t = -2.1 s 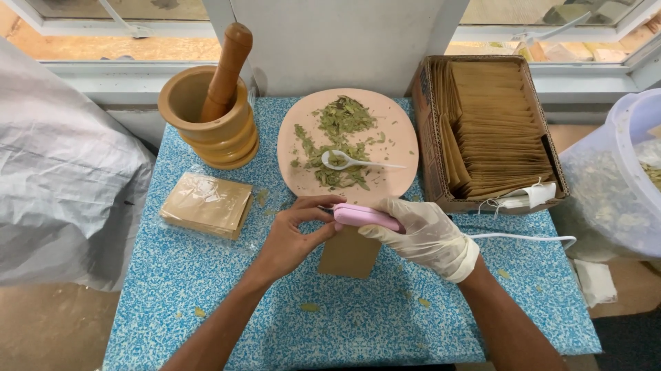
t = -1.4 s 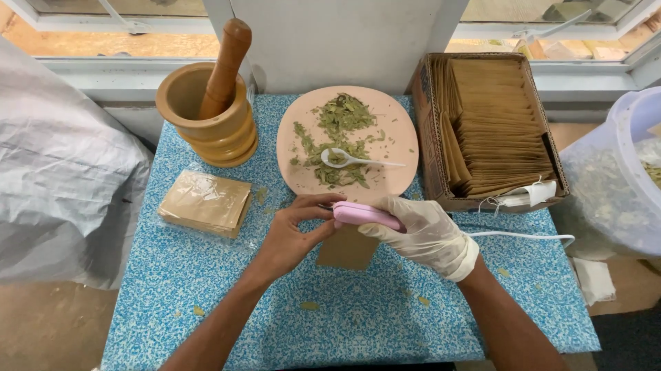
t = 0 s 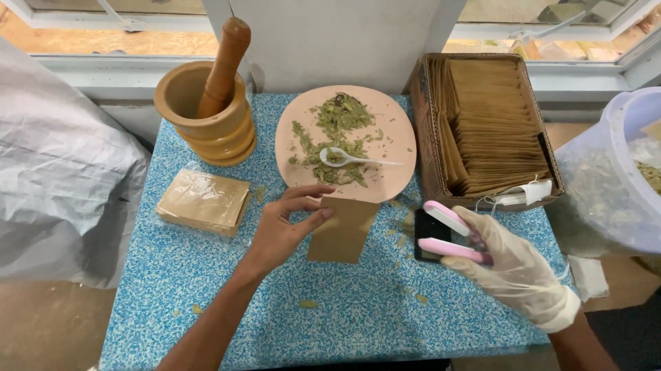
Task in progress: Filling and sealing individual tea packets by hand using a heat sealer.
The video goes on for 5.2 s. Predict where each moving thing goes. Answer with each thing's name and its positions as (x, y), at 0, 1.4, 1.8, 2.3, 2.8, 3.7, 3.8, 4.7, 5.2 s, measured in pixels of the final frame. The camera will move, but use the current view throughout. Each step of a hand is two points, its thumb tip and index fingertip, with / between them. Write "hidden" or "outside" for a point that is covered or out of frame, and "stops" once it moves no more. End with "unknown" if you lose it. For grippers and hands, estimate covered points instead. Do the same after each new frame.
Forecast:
pink heat sealer: (467, 241) (527, 259) stops
brown paper packet: (342, 230) (408, 173) (489, 124) (503, 118) (467, 134) (446, 136) (446, 135) hidden hidden
left hand: (331, 211)/(335, 208) (390, 154)/(390, 154) (441, 154)/(447, 141) (453, 172)/(455, 155) (452, 169)/(450, 156) (446, 169)/(450, 153) (446, 172)/(450, 154) (446, 170)/(452, 153) (442, 174)/(453, 152)
right hand: (448, 259)/(455, 211) (425, 172)/(428, 167) (510, 118)/(512, 119) (523, 115)/(521, 114) (481, 123)/(482, 120) (448, 140)/(447, 140) (448, 137)/(447, 139) (445, 138)/(442, 138) (452, 145)/(450, 145)

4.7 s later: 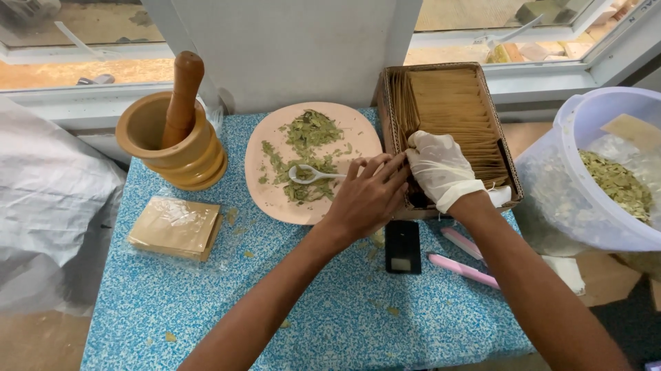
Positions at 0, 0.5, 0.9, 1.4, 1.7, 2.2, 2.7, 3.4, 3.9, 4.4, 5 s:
white tea bag: (499, 196) (499, 196) (499, 196) hidden hidden hidden (492, 211) (510, 206) (347, 261) (293, 273) (289, 280)
left hand: (407, 183)/(412, 165) (405, 186)/(413, 164) (403, 188)/(409, 162) (402, 191)/(409, 165) (401, 190)/(408, 165) (395, 189)/(403, 163) (454, 207)/(457, 195) (473, 196)/(474, 187) (344, 249)/(344, 245) (318, 240)/(318, 238) (318, 250)/(320, 246)
right hand: (408, 150)/(407, 149) (413, 157)/(413, 156) (414, 159)/(416, 152) (413, 162)/(417, 157) (411, 164)/(416, 158) (422, 159)/(425, 150) (483, 186)/(478, 185) (492, 188)/(494, 169) (367, 225)/(362, 217) (326, 248)/(328, 234) (321, 248)/(317, 238)

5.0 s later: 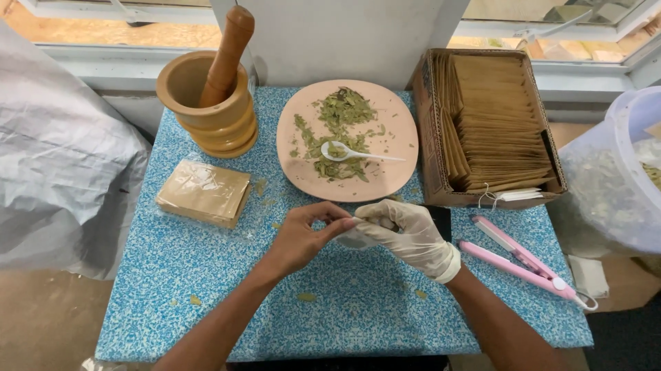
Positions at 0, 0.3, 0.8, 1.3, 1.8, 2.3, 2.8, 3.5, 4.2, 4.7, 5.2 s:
pink heat sealer: (519, 261) (519, 261) (519, 261) (519, 261) (519, 261) (519, 261) (519, 261) (519, 261) (509, 255) (510, 261) (443, 211)
white tea bag: (356, 235) (357, 238) (358, 228) (362, 232) (362, 230) (362, 232) (361, 229) (362, 217) (361, 212) stops
left hand: (353, 224)/(353, 221) (350, 219)/(350, 217) (346, 219)/(349, 216) (347, 231)/(346, 230) (361, 234)/(358, 213) (352, 227)/(352, 222) (353, 228)/(353, 222) (345, 220)/(348, 214) (344, 216)/(345, 209) stops
right hand: (356, 223)/(352, 212) (361, 224)/(358, 215) (367, 219)/(367, 215) (368, 217)/(376, 222) (374, 230)/(377, 224) (365, 225)/(370, 215) (364, 224)/(366, 207) (457, 250)/(457, 228) (487, 264)/(513, 226) (497, 275)/(511, 235) (432, 225)/(434, 191)

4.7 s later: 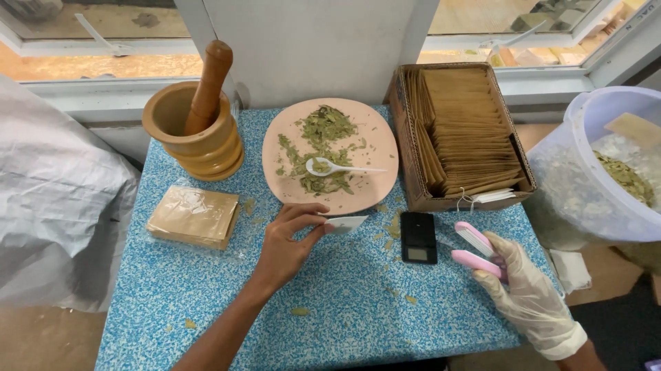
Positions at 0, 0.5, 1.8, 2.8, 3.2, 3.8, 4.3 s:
pink heat sealer: (490, 260) (398, 231) (358, 219) (353, 221) stops
white tea bag: (345, 224) (344, 224) (350, 226) (349, 228) (348, 228) (349, 229) (343, 242)
right hand: (480, 274)/(488, 235) (413, 231)/(412, 198) (356, 243)/(361, 210) (354, 241)/(361, 213) (358, 240)/(365, 213) (354, 240)/(359, 211) (356, 240)/(360, 218)

